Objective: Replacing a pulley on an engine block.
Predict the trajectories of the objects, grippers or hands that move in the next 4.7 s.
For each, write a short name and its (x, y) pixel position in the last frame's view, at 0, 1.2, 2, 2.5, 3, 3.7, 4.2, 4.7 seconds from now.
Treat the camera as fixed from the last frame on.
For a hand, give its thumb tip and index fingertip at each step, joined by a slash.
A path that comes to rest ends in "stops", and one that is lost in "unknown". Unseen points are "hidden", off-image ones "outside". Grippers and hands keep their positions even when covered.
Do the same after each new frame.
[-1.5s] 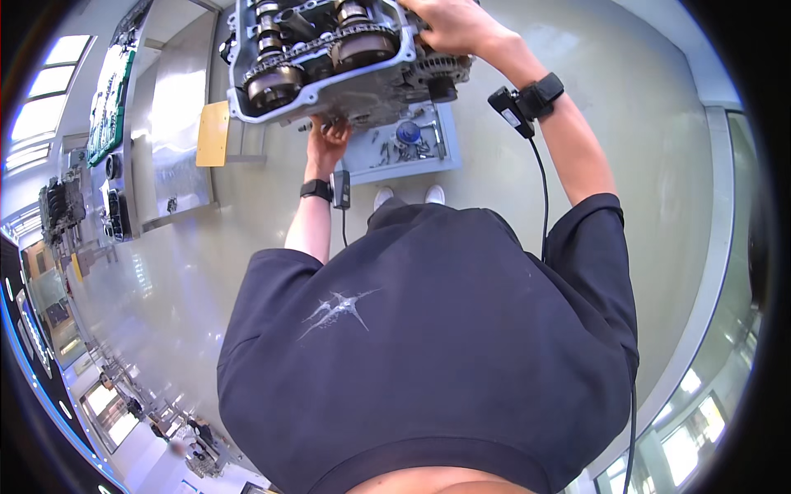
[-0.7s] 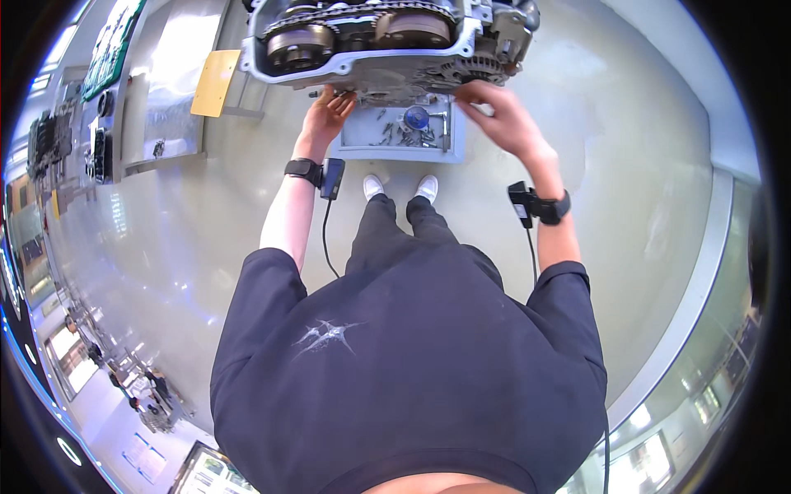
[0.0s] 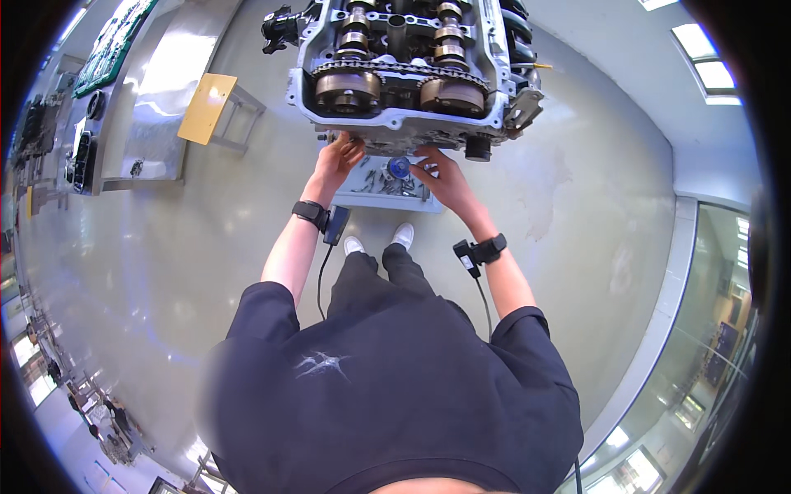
black pulley with metal water pump housing: (398, 167) (398, 167) (398, 167) (398, 167) (404, 166) (380, 174) (357, 189) (381, 187)
left hand: (343, 129)/(355, 134) (341, 151)/(356, 142) (364, 186)/(360, 175) (373, 182)/(371, 166) (410, 169)/(398, 163) (377, 173)/(366, 163) (347, 195)/(338, 178) (363, 191)/(349, 171)
right hand: (414, 168)/(416, 156) (404, 139)/(408, 138) (412, 146)/(415, 141) (412, 149)/(413, 138) (417, 147)/(415, 139) (401, 149)/(399, 144) (394, 149)/(392, 146) (414, 190)/(402, 157)

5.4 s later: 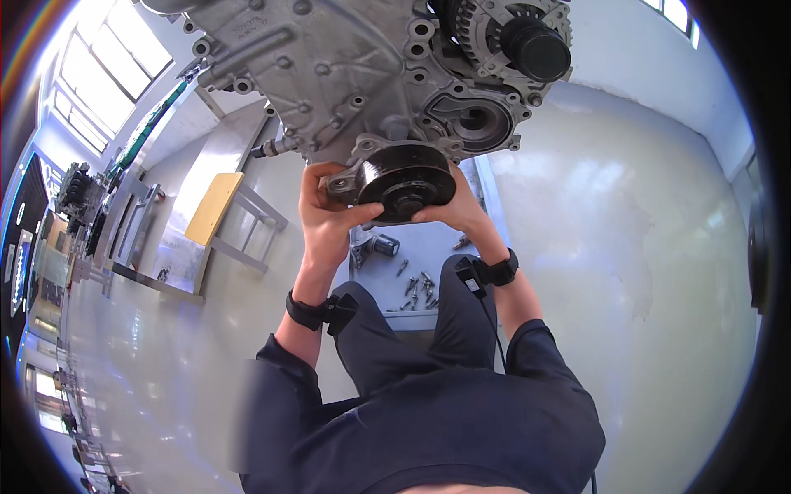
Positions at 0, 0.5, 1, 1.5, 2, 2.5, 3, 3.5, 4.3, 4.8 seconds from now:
black pulley with metal water pump housing: (399, 180) (409, 170) (421, 162) (478, 157) (500, 145) (509, 156) (486, 141) (488, 138) (492, 135) (485, 133)
left hand: (379, 207)/(345, 167) (391, 172)/(362, 134) (372, 170)/(363, 149) (396, 168)/(380, 145) (395, 169)/(381, 147) (395, 169)/(381, 148) (392, 168)/(378, 148) (394, 169)/(380, 149) (393, 171)/(379, 150) (387, 170)/(371, 150)
right hand: (409, 217)/(409, 152) (418, 196)/(421, 147) (443, 188)/(439, 137) (489, 187)/(499, 146) (512, 174)/(518, 143) (524, 184)/(520, 155) (487, 169)/(498, 145) (494, 164)/(497, 140) (487, 159)/(509, 144) (476, 151)/(493, 149)

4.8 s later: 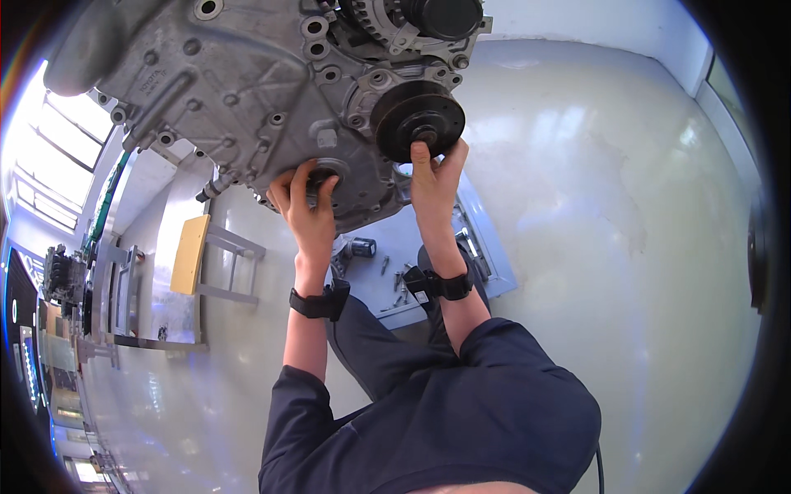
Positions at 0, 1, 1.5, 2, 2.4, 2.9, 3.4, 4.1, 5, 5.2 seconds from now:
black pulley with metal water pump housing: (414, 120) (417, 119) (415, 120) (413, 117) (416, 122) (427, 150) (425, 141) (422, 130) (415, 125) (409, 126)
left hand: (334, 181)/(313, 165) (378, 165)/(315, 135) (401, 142)/(312, 136) (405, 140)/(335, 109) (413, 127)/(374, 100) (411, 119)/(412, 96) (407, 118)/(409, 96) (398, 251)/(398, 252) (406, 279)/(403, 272) (406, 277)/(405, 270)
right hand: (416, 138)/(436, 129) (419, 138)/(432, 131) (418, 139)/(435, 131) (410, 138)/(435, 129) (415, 142)/(439, 129) (457, 165)/(455, 154) (425, 140)/(423, 107) (414, 149)/(413, 111) (409, 166)/(401, 126) (406, 160)/(399, 123)

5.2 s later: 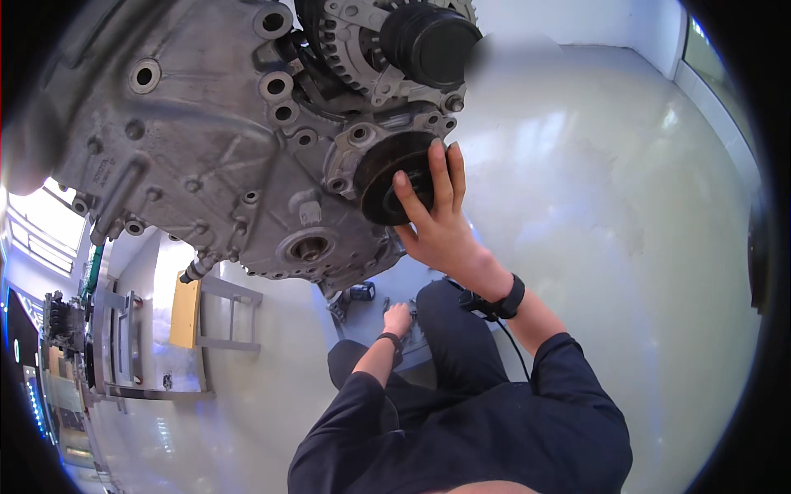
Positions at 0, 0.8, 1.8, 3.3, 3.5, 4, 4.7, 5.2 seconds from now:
left hand: (407, 313)/(406, 305) (396, 322)/(395, 317) (366, 317)/(358, 302) (360, 149)/(343, 130) (362, 146)/(344, 127) (361, 151)/(362, 134) (368, 154)/(373, 129) (378, 162)/(371, 135)
right hand: (398, 210)/(387, 176) (389, 199)/(377, 187) (383, 207)/(382, 178) (378, 208)/(380, 176) (377, 206)/(380, 174) (381, 206)/(384, 170) (383, 202)/(396, 168) (385, 201)/(407, 162)

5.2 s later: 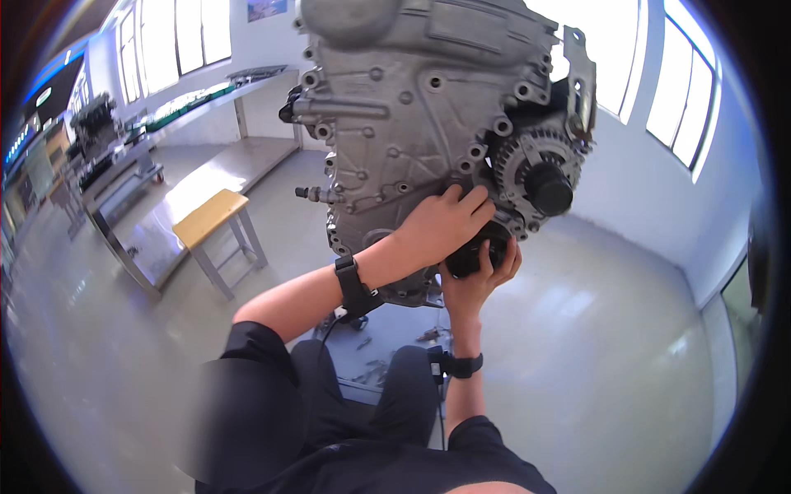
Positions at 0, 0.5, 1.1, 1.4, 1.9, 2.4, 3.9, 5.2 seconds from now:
black pulley with metal water pump housing: (478, 247) (484, 255) (476, 266) (475, 259) (473, 248) (474, 250) (485, 228) (467, 244)
left hand: (469, 226)/(478, 208) (469, 225)/(472, 209) (477, 245)/(479, 238) (472, 239)/(487, 229) (454, 233)/(480, 214) (452, 242)/(480, 220) (503, 250)/(519, 228) (506, 92)/(497, 84)
right hand: (446, 254)/(484, 238) (451, 249)/(493, 235) (450, 252)/(492, 237) (447, 257)/(485, 237) (442, 258)/(474, 239) stops

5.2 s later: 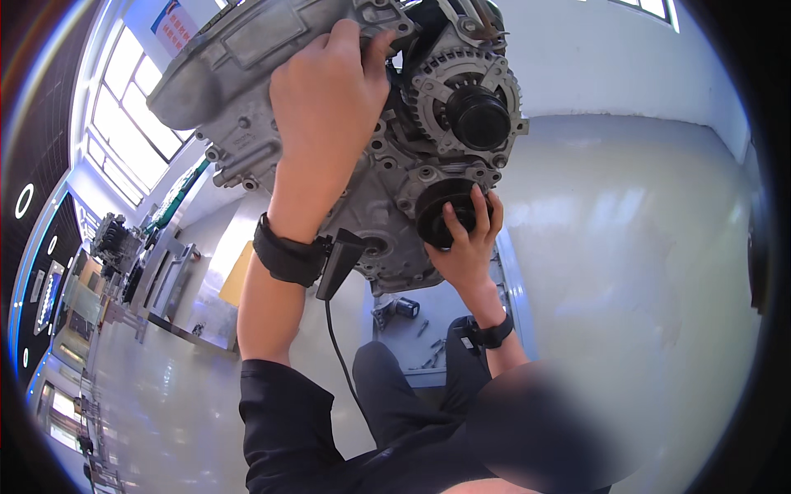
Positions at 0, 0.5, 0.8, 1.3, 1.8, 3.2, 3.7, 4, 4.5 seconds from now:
black pulley with metal water pump housing: (450, 210) (446, 211) (445, 210) (452, 208) (458, 205) (456, 211) (459, 209) (459, 209) (466, 206)
metal bolt: hidden (366, 43) (373, 47) (258, 164) (339, 227) (384, 122) (380, 109) (357, 115) (214, 198)
left hand: (370, 51)/(354, 51) (357, 58)/(363, 38) (369, 55)/(368, 41) (268, 175)/(251, 157) (344, 237)/(331, 220) (391, 138)/(377, 123) (398, 129)/(369, 109) (386, 150)/(350, 136) (227, 200)/(207, 202)
right hand: (431, 233)/(441, 207) (430, 234)/(439, 206) (429, 234)/(435, 208) (432, 232)/(442, 205) (441, 227)/(454, 196) (437, 229)/(453, 202) (439, 231)/(455, 200) (439, 224)/(458, 197) (451, 222)/(474, 195)

